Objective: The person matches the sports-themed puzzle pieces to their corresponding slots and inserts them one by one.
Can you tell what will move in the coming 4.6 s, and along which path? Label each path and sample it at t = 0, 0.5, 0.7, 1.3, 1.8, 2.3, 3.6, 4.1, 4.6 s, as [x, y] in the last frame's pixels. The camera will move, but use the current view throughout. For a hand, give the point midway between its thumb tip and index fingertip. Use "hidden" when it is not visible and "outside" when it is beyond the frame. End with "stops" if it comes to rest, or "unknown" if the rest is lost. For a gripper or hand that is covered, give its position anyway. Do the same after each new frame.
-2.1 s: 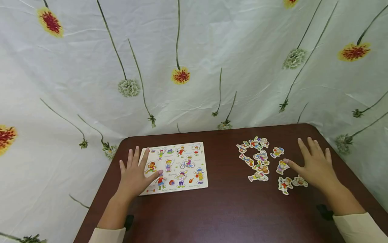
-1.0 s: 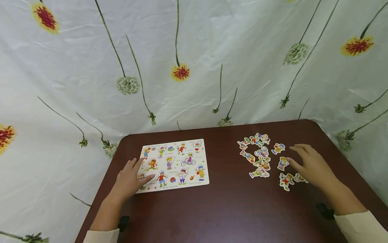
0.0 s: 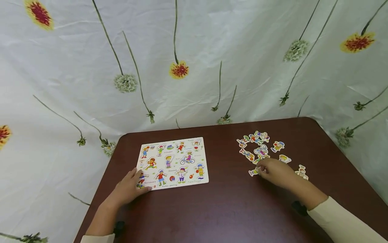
sports-themed wooden puzzle board: [173, 163] [173, 163] [173, 163] [178, 164] [192, 165] [208, 166] [219, 165] stops
puzzle piece of child in green top: [258, 171] [257, 171] [257, 171] [254, 171] [249, 167] [237, 163] [209, 148] [206, 150] [206, 150]
left hand: [140, 179] [139, 179] [138, 179] [144, 179] [158, 180] [173, 180] [182, 179] unknown
right hand: [249, 170] [247, 171] [247, 171] [245, 171] [240, 167] [229, 162] [201, 149] stops

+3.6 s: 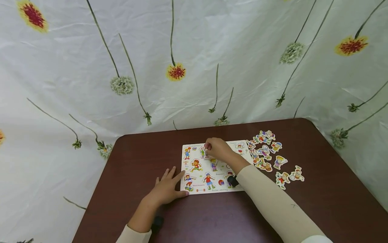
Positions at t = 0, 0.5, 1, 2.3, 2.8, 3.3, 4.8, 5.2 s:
right hand: [198, 151] [195, 151] [195, 152] [218, 144] [238, 140] [242, 147] [246, 155] [247, 153]

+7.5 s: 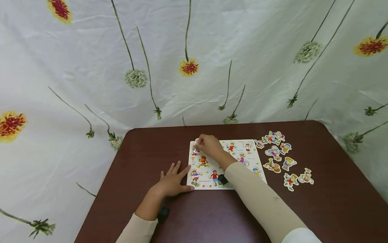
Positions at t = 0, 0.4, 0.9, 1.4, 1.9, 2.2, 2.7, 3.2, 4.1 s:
right hand: [189, 146] [186, 147] [187, 150] [187, 150] [188, 148] [192, 144] [208, 139] [225, 139] [259, 152]

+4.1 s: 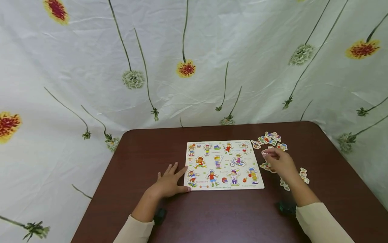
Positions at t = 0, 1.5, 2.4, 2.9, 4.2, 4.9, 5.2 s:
running child puzzle piece: [268, 167] [268, 164] [245, 160] [227, 162] [202, 163] stops
right hand: [255, 152] [260, 166] [239, 158] [219, 160] [194, 162] [193, 162] [194, 158]

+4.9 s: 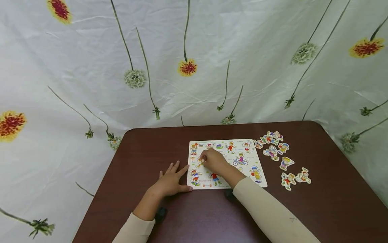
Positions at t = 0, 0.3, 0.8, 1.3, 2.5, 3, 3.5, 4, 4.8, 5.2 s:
soccer player puzzle piece in red top: [288, 180] [288, 180] [288, 180] [288, 180] [288, 180] [288, 180] [288, 179] [286, 179] [263, 163] [249, 154]
right hand: [195, 161] [196, 157] [205, 150] [225, 150] [273, 170] [278, 177] [279, 177] [278, 176] [254, 161] [241, 154]

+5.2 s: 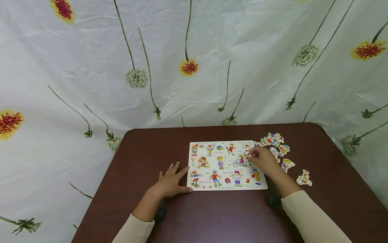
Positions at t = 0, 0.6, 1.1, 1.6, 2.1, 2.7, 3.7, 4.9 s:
soccer player puzzle piece in red top: [249, 157] [235, 148] [231, 148] stops
right hand: [241, 156] [227, 147] [224, 146] [223, 147] [226, 143] [242, 142] [278, 161] [297, 178]

